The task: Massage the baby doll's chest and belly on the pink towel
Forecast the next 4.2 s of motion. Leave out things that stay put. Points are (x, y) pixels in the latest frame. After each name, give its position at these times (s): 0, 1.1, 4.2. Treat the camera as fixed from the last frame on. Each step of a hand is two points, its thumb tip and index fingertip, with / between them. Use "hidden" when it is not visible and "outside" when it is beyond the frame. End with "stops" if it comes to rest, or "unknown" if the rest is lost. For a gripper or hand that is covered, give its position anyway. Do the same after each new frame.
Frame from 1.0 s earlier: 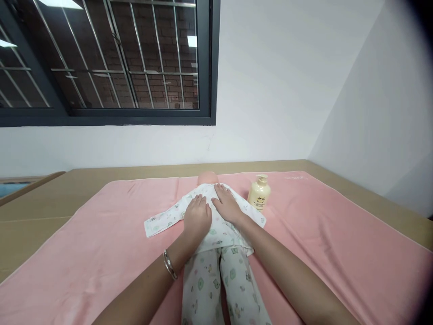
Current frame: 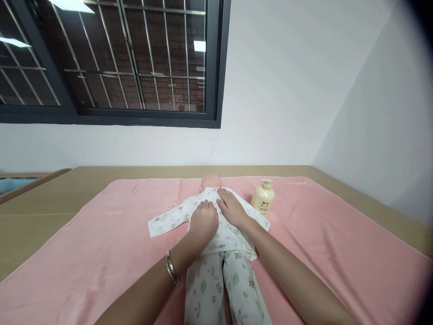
left hand: (214, 210)/(215, 206) (202, 202)/(203, 191) (191, 190)/(218, 189)

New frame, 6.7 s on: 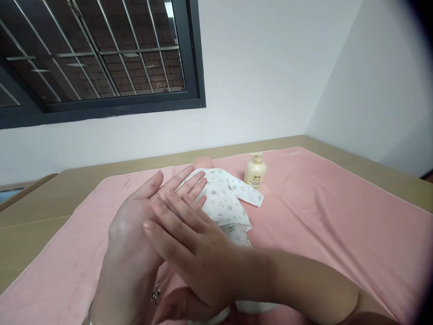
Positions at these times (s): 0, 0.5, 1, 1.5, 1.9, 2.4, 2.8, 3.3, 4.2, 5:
baby doll in white patterned pajamas: (220, 217) (209, 216) (207, 217) (212, 219) (212, 217) (209, 217) (213, 217) (208, 217) (213, 218) (213, 218)
left hand: (161, 175)/(174, 167) (178, 167)/(181, 165) (193, 180)/(197, 176) (195, 182)/(196, 176) (199, 183)/(197, 175) (194, 185)/(197, 175) (202, 190)/(203, 181) (195, 180)/(197, 174) (201, 193)/(202, 184) (201, 189)/(202, 180)
right hand: (147, 313)/(144, 226) (191, 194)/(188, 185) (205, 196)/(198, 187) (205, 186)/(208, 173) (207, 183)/(202, 176) (201, 200)/(198, 186) (211, 178)/(215, 171) (202, 194)/(200, 182) (209, 183)/(209, 175) (211, 180)/(210, 172)

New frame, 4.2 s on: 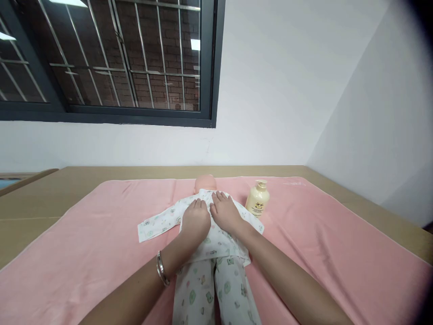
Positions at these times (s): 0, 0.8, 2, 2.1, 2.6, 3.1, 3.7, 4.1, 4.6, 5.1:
left hand: (203, 213)/(204, 203) (203, 208)/(205, 199) (205, 207)/(209, 206) (204, 205)/(208, 204) (201, 202)/(203, 195) (201, 205)/(202, 198) (202, 203)/(200, 192) (206, 209)/(205, 200) (201, 203)/(200, 195) (198, 203)/(198, 194)
right hand: (212, 204)/(212, 194) (214, 201)/(213, 192) (211, 204)/(212, 193) (211, 204)/(212, 196) (211, 207)/(213, 203) (211, 206)/(211, 201) (210, 203)/(213, 192) (211, 205)/(212, 192) (208, 212)/(209, 200) (208, 206)/(207, 193)

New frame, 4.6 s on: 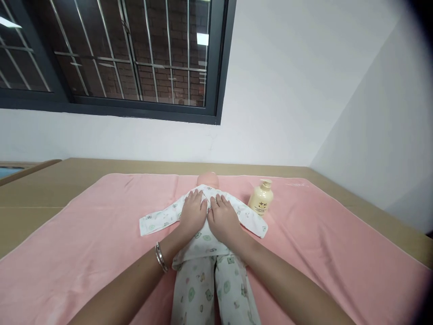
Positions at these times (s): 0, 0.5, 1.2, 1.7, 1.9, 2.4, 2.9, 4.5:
left hand: (204, 200)/(202, 191) (201, 199)/(201, 191) (200, 200)/(201, 192) (235, 181)/(246, 183) (237, 172)/(247, 175) (239, 184)/(248, 188) (202, 200)/(213, 201) (197, 196)/(211, 190)
right hand: (210, 209)/(211, 197) (210, 203)/(210, 190) (209, 209)/(205, 197) (269, 184)/(259, 181) (267, 185)/(258, 181) (257, 182)/(256, 187) (256, 186)/(253, 188) (179, 250)/(182, 206)

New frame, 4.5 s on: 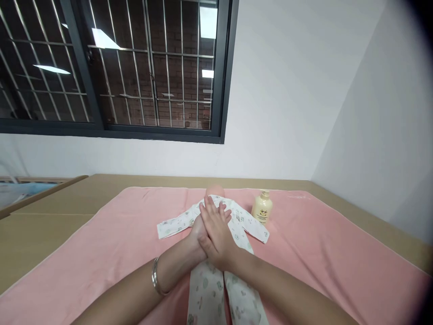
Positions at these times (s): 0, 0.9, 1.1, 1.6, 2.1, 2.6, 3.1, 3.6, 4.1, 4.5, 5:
left hand: (210, 199)/(219, 196) (214, 202)/(214, 198) (213, 204)/(215, 201) (214, 207)/(217, 201) (212, 207)/(216, 202) (211, 206)/(216, 202) (211, 207)/(211, 200) (213, 206)/(212, 200) (216, 211)/(217, 204) (213, 205)/(212, 199) (214, 206)/(214, 200)
right hand: (199, 235)/(200, 204) (217, 208)/(218, 199) (214, 210)/(209, 202) (215, 210)/(211, 202) (216, 210)/(211, 202) (215, 210)/(212, 201) (219, 207)/(219, 199) (220, 213)/(225, 207) (221, 208)/(221, 198) (219, 211)/(219, 207) (221, 207)/(220, 199)

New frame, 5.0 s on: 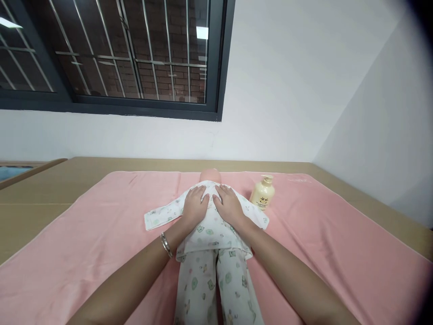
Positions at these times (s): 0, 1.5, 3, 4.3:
left hand: (207, 194)/(208, 187) (207, 197)/(209, 191) (208, 201)/(209, 197) (207, 198)/(209, 192)

